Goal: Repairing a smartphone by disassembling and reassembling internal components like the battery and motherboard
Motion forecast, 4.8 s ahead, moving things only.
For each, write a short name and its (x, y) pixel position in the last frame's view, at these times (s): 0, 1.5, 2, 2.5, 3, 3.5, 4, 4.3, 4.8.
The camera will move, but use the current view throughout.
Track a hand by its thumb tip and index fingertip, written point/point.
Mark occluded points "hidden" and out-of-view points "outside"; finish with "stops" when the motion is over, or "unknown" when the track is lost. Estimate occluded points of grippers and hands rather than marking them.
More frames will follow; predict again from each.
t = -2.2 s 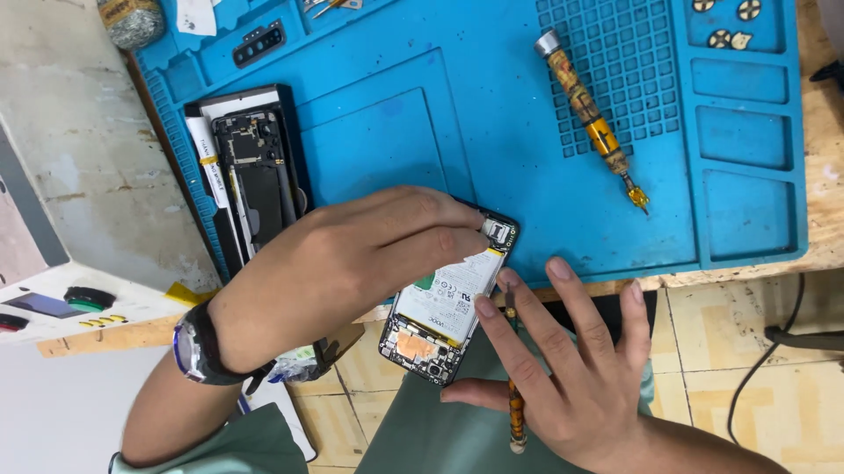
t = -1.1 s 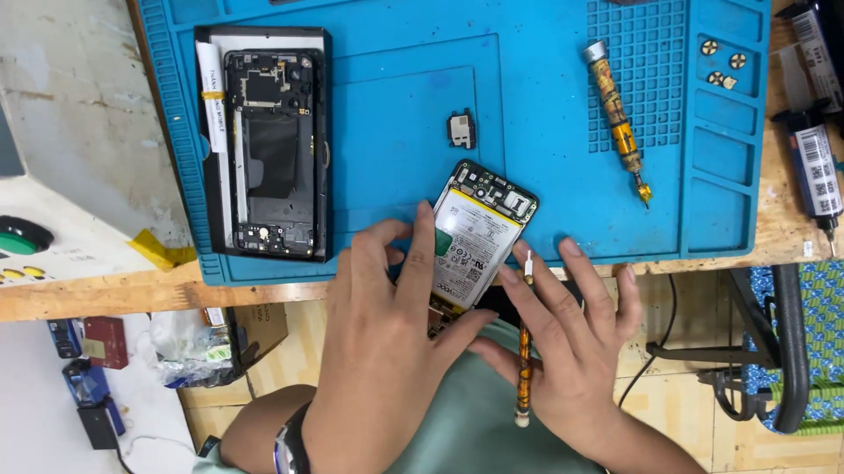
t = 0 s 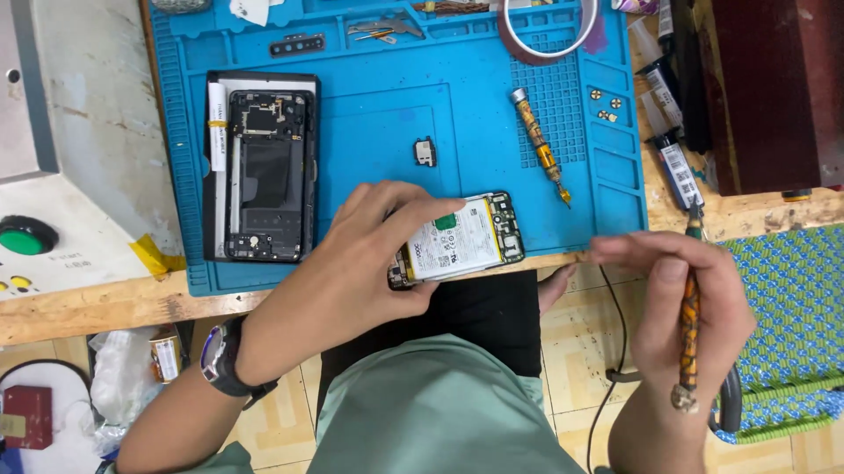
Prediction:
opened smartphone body with white battery: (451, 242) hidden (468, 246) (439, 225) (438, 227) (437, 234) (437, 235) (439, 232) (437, 226)
long metal tweezers: hidden hidden (735, 366) (622, 294) (571, 284) (564, 282) (527, 277) (574, 290) (570, 294)
right hand: (680, 252)/(651, 235) outside (673, 328)/(628, 306) (560, 270)/(555, 264) (544, 279)/(536, 274) (543, 279)/(532, 274) (540, 283)/(526, 285) (546, 284)/(532, 283) (547, 293)/(533, 282)

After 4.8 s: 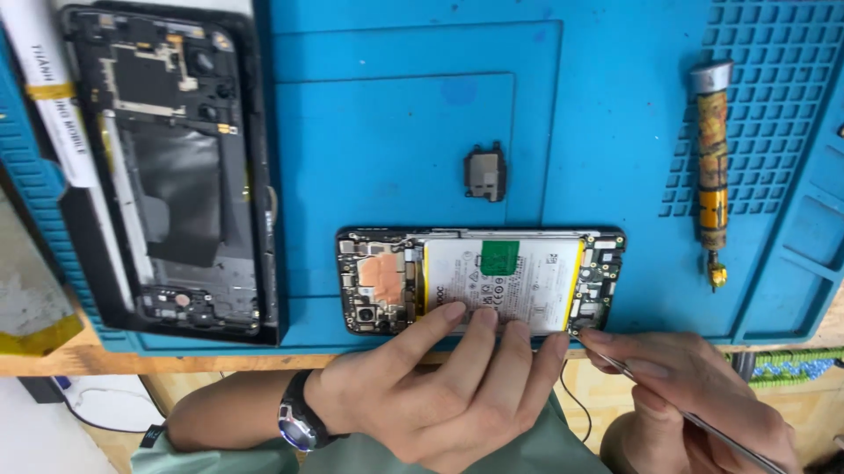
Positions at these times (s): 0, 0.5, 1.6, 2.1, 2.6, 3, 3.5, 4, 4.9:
opened smartphone body with white battery: (481, 280) (476, 285) (466, 281) (465, 281) (462, 280) (462, 278) (478, 280) stops
small black speaker module: (484, 172) (484, 172) (484, 172) (484, 172) (484, 172) (484, 172) (484, 172) (507, 303) outside
long metal tweezers: (679, 408) (698, 419) (698, 407) (700, 408) (711, 414) (766, 402) outside outside outside
left hand: (541, 395)/(560, 345) (538, 396)/(560, 351) (528, 375)/(551, 345) (528, 373)/(552, 341) (539, 376)/(553, 348) (547, 367)/(557, 344) (496, 317)/(518, 272) (525, 259)/(513, 224) outside
right hand: (640, 394)/(613, 354) (642, 374)/(606, 360) (646, 370)/(638, 357) (648, 376)/(642, 362) (662, 377)/(656, 365) (732, 364)/(717, 351) (772, 436)/(751, 394) outside outside

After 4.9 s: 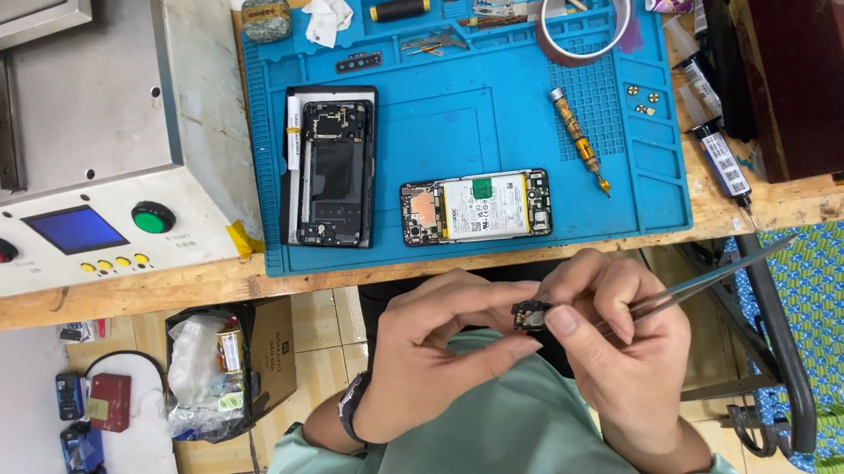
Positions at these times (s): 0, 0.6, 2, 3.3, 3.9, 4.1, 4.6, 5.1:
small black speaker module: (530, 315) (531, 320) (356, 65) stops
long metal tweezers: (692, 284) (689, 280) (401, 12) (504, 244) (349, 147) (347, 146) (412, 153) hidden
black phone midframe: (335, 171) (335, 171) (335, 171) (330, 172) (330, 175) (323, 172) (338, 148) (454, 256)
left hand: (529, 346)/(525, 282) (527, 342)/(525, 294) (309, 309)/(291, 288) (282, 223)/(282, 209) (276, 222)/(285, 201) (258, 215)/(264, 183) (296, 247)/(254, 211) (314, 296)/(277, 283)
right hand: (553, 310)/(615, 335) (558, 304)/(609, 333) (389, 47)/(424, 70) (466, 269)/(495, 293) (345, 185)/(357, 203) (344, 183)/(367, 203) (356, 208)/(401, 217) (403, 266)/(403, 240)

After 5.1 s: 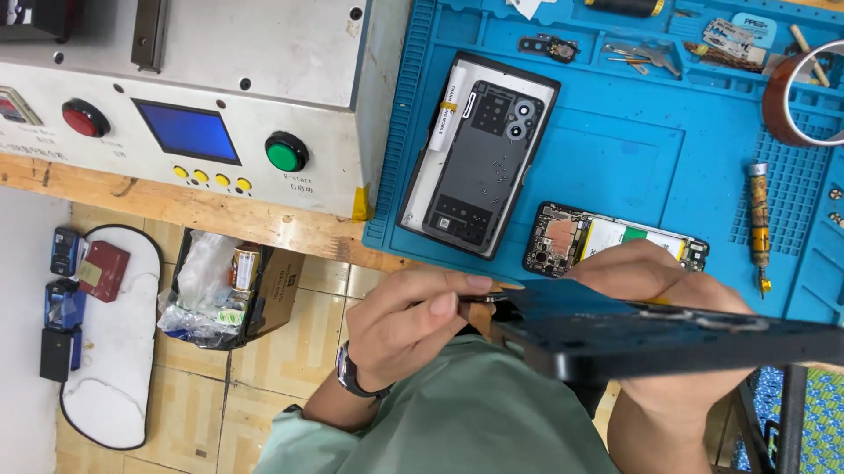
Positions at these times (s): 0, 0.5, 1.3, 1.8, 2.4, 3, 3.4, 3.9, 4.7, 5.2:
long metal tweezers: hidden hidden hidden (752, 198) (751, 275) (707, 393) (728, 398) (731, 419) (718, 378) (764, 364)
black phone midframe: (646, 332) (627, 389) (635, 405) (513, 180) (560, 229) (529, 230) (515, 226) (497, 208) (462, 316) (552, 434)
left hand: (457, 308)/(451, 298) (464, 326)/(451, 323) (485, 329)/(449, 328) (538, 343)/(533, 314) (542, 322)/(547, 300) (528, 334)/(530, 306) (532, 351)/(535, 316) (548, 363)/(540, 332) (563, 414)/(612, 390) (632, 430)/(572, 340)
right hand: (624, 343)/(624, 307) (663, 400)/(625, 347) (678, 400)/(632, 362) (585, 261)/(668, 303) (763, 288)/(645, 295) (697, 400)/(662, 358) (780, 439)/(723, 357) (766, 466)/(715, 375) (799, 401)/(716, 371) (792, 386)/(706, 371)

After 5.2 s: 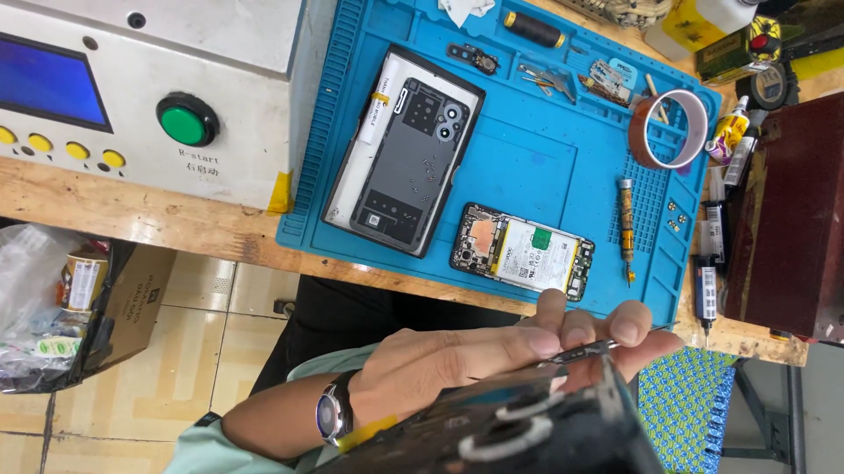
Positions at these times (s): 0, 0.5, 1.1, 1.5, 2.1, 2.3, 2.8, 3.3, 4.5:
small black speaker module: (485, 63) (485, 63) (485, 63) (485, 63) (485, 63) (485, 63) (485, 63) (485, 63) (619, 105)
long metal tweezers: (654, 332) (653, 325) (651, 326) (657, 337) (631, 337) (733, 354) (712, 362) (674, 235) (700, 100)
black phone midframe: (508, 415) (520, 422) (514, 425) (511, 426) (341, 210) (388, 169) (411, 166) (402, 140) (418, 164)
left hand: (590, 394)/(546, 316) (515, 404)/(536, 347) (523, 410)/(533, 342) (524, 410)/(534, 344) (486, 371)/(517, 343) (459, 316)/(465, 300) (405, 261)/(414, 258) (387, 242)/(395, 229) (659, 183)/(712, 69)
right hand: (668, 348)/(619, 342) (659, 349)/(612, 339) (658, 351)/(606, 339) (655, 365)/(608, 348) (680, 345)/(623, 327) (760, 365)/(693, 349) (729, 361)/(664, 366) (645, 244)/(607, 240) (649, 119)/(655, 81)

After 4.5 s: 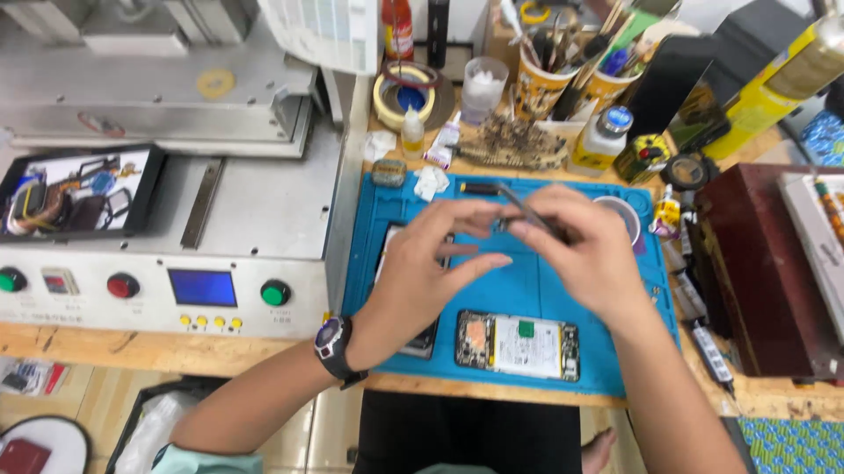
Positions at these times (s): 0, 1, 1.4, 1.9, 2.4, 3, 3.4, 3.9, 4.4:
small black speaker module: (502, 225) (523, 300) (525, 302) (523, 299) (521, 302) (465, 215) (447, 217) (429, 219) (431, 219)
long metal tweezers: (534, 215) (564, 280) (566, 283) (565, 291) (563, 298) (563, 202) (566, 190) (586, 209) (636, 206)
left hand: (503, 266)/(495, 209) (493, 289)/(502, 271) (498, 289)/(506, 269) (498, 282)/(505, 266) (499, 281)/(506, 264) (463, 218)/(461, 210) (408, 215)/(407, 221) (440, 215)/(436, 208) (574, 380)/(593, 306)
right hand: (511, 231)/(505, 211) (531, 284)/(523, 281) (533, 285)/(525, 279) (532, 292)/(526, 281) (532, 294)/(523, 285) (542, 227)/(536, 216) (551, 207)/(542, 205) (571, 206)/(556, 203) (620, 194)/(613, 181)

